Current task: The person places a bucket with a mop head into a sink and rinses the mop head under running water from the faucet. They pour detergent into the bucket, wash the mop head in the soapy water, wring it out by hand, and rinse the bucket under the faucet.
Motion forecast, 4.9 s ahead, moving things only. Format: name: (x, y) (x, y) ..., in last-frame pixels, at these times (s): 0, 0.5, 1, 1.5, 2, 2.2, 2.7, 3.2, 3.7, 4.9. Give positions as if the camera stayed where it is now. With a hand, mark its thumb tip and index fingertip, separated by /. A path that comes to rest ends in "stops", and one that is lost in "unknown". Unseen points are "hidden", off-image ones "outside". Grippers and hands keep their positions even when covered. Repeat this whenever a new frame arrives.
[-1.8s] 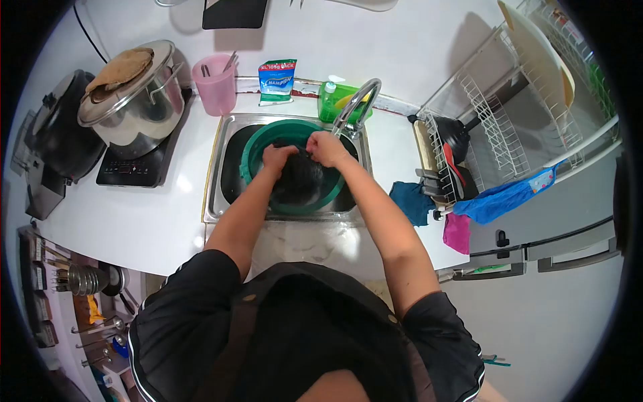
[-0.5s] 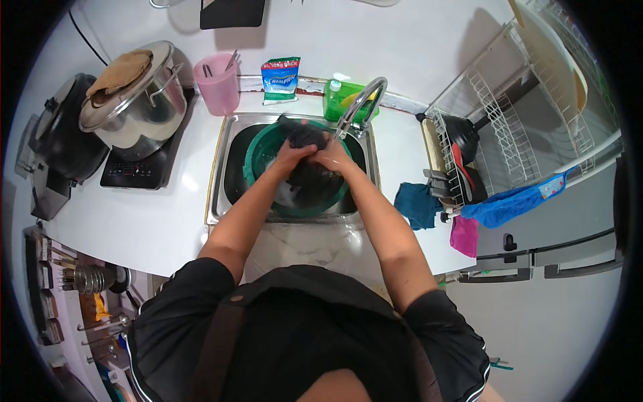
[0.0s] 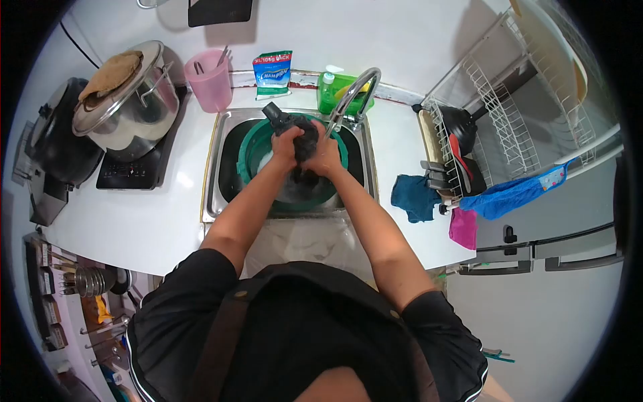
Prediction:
dark gray string mop head: (299, 143) (306, 164) (355, 123) (290, 127) (194, 166) (188, 163) (150, 167) (121, 169) (107, 184) (236, 212)
green plastic bucket: (292, 164) (292, 164) (290, 164) (289, 165) (284, 169) (279, 170) (272, 170) (281, 165) (264, 151) (288, 170)
left hand: (299, 129)/(297, 128) (310, 153)/(306, 145) (314, 134)/(314, 110) (285, 114)/(282, 91) (251, 128)/(244, 105) (242, 130)/(235, 107) (221, 133)/(215, 109) (212, 132)/(204, 104) (177, 140)/(168, 117) (274, 125)/(272, 97)
right hand: (300, 164)/(317, 120) (311, 130)/(311, 127) (331, 143)/(327, 140) (327, 150)/(328, 144) (295, 135)/(307, 143) (278, 142)/(291, 150) (264, 140)/(275, 148) (250, 135)/(254, 144) (216, 141)/(215, 146) (343, 163)/(336, 154)

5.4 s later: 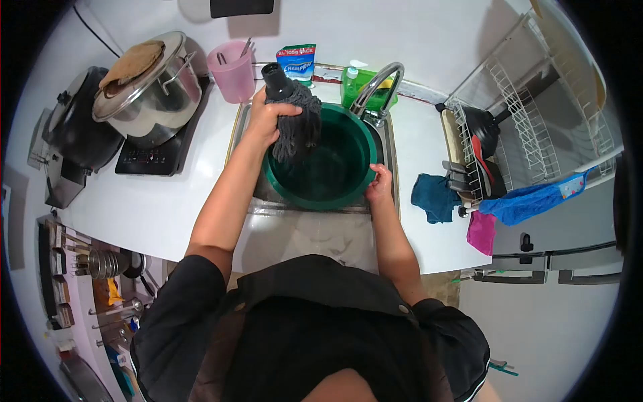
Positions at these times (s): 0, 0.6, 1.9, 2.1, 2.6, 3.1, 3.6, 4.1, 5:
dark gray string mop head: (293, 116) (303, 141) (305, 178) (305, 178) (305, 178) (332, 159) (325, 149) (295, 147) (308, 158)
green plastic bucket: (320, 158) (298, 151) (306, 150) (313, 155) (329, 157) (323, 154) stops
left hand: (297, 111)/(294, 89) (313, 155)/(309, 134) (261, 136)/(254, 137) (270, 154)/(265, 155) (306, 156)/(301, 136) (330, 143)/(331, 147) (334, 140)/(339, 144) (325, 131)/(336, 144) (324, 147)/(331, 149)
right hand: (375, 167)/(372, 164) (358, 121)/(357, 124) (327, 123)/(318, 123) (325, 118)/(322, 121) (337, 126)/(338, 125) (329, 118)/(330, 122) (335, 135)/(336, 134) (310, 149)/(318, 142) (333, 142)/(328, 149)

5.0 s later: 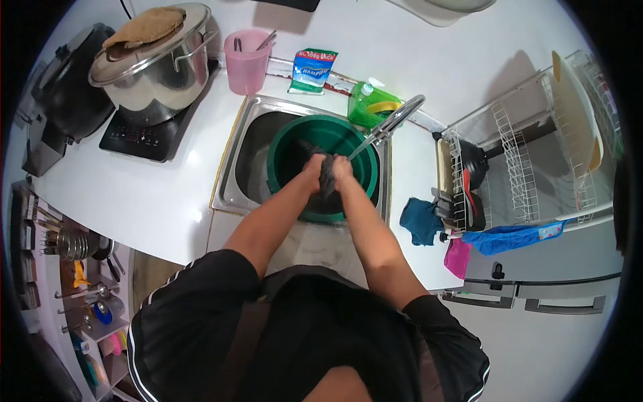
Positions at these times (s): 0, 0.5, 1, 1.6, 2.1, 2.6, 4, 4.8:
dark gray string mop head: (325, 173) (331, 165) (335, 162) (329, 164) (333, 161) (337, 176) (338, 170) (331, 179)
left hand: (326, 157)/(331, 160) (336, 168)/(336, 167) (330, 153)/(331, 157) (320, 135)/(336, 154) (331, 152)/(329, 152) (323, 140)/(341, 157) (328, 152)/(333, 157) (319, 135)/(340, 147)
right hand: (334, 154)/(326, 160) (317, 156)/(319, 157) (339, 147)/(339, 153) (324, 162)/(323, 163) (350, 154)/(342, 161) (315, 152)/(325, 155) (337, 137)/(337, 141) (316, 151)/(322, 150)

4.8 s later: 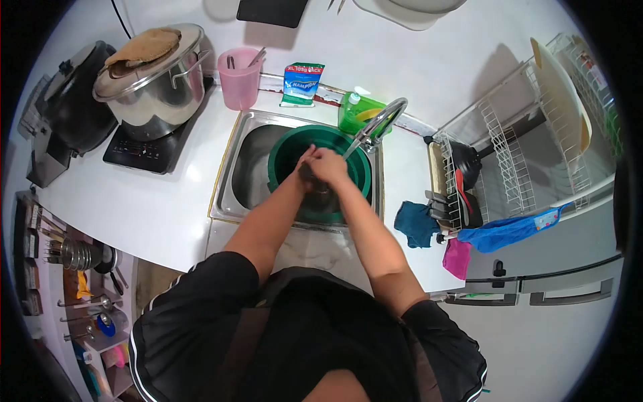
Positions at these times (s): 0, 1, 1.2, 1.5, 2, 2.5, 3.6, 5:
dark gray string mop head: (313, 179) (318, 169) (319, 167) (322, 186) (323, 177) (326, 172) (322, 176) (307, 161)
left hand: (309, 145)/(330, 155) (304, 144)/(317, 156) (295, 153)/(308, 163) (312, 148)/(331, 159) (316, 159)/(328, 166) (308, 157)/(325, 162) (307, 162)/(302, 157) (306, 141)/(317, 149)
right hand: (307, 159)/(313, 159) (323, 170)/(324, 156) (326, 144)/(335, 137) (307, 160)/(315, 155) (314, 145)/(329, 144) (340, 160)/(334, 160) (332, 164)/(343, 159) (296, 163)/(311, 149)

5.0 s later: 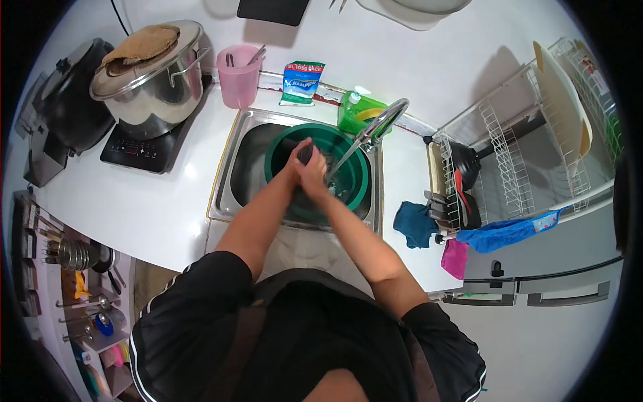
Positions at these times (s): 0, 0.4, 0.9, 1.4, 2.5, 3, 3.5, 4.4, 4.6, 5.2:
dark gray string mop head: (306, 161) (314, 162) (316, 161) (313, 165) (314, 159) (329, 182) (328, 179) (334, 179) (330, 172) (321, 168)
left hand: (306, 141)/(316, 149) (311, 149)/(316, 155) (314, 143)/(331, 160) (319, 159)/(319, 161) (322, 159)/(326, 161) (325, 178)/(317, 162) (332, 166)/(321, 158) (337, 180)/(342, 159) (334, 168)/(339, 145) (325, 158)/(326, 136)
right hand: (295, 162)/(310, 149) (333, 147)/(317, 153) (313, 154)/(330, 153) (329, 148)/(326, 157) (324, 153)/(329, 152) (328, 152)/(325, 155) (334, 151)/(329, 150) (358, 150)/(354, 140) (367, 152)/(360, 142) (364, 153)/(360, 146)

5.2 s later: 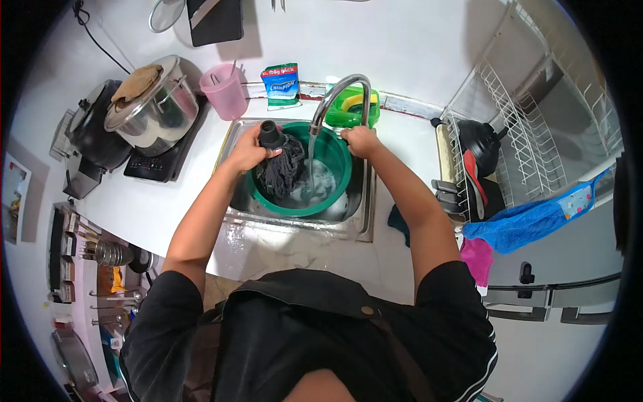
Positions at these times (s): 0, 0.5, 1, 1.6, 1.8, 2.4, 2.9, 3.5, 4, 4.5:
dark gray string mop head: (279, 163) (266, 151) (257, 152) (232, 161) (224, 161) (213, 153) (202, 148) (198, 142) (216, 132) (216, 129)
green plastic bucket: (299, 169) (299, 169) (283, 168) (261, 182) (255, 182) (251, 176) (231, 170) (231, 169) (287, 175) (305, 174)
left hand: (281, 152)/(282, 131) (266, 141)/(265, 119) (257, 139)/(254, 118) (239, 144)/(230, 128) (229, 143)/(222, 128) (220, 128)/(215, 112) (206, 128)/(200, 116) (200, 120)/(194, 109) (215, 106)/(208, 93) (211, 102)/(204, 90)
right hand: (350, 144)/(344, 137) (339, 151)/(340, 150) (331, 142)/(329, 146) (277, 149)/(293, 135) (263, 152)/(279, 137) (251, 142)/(259, 133) (219, 140)/(227, 128) (231, 143)/(243, 127) (339, 173)/(348, 168) (344, 131)/(345, 136)

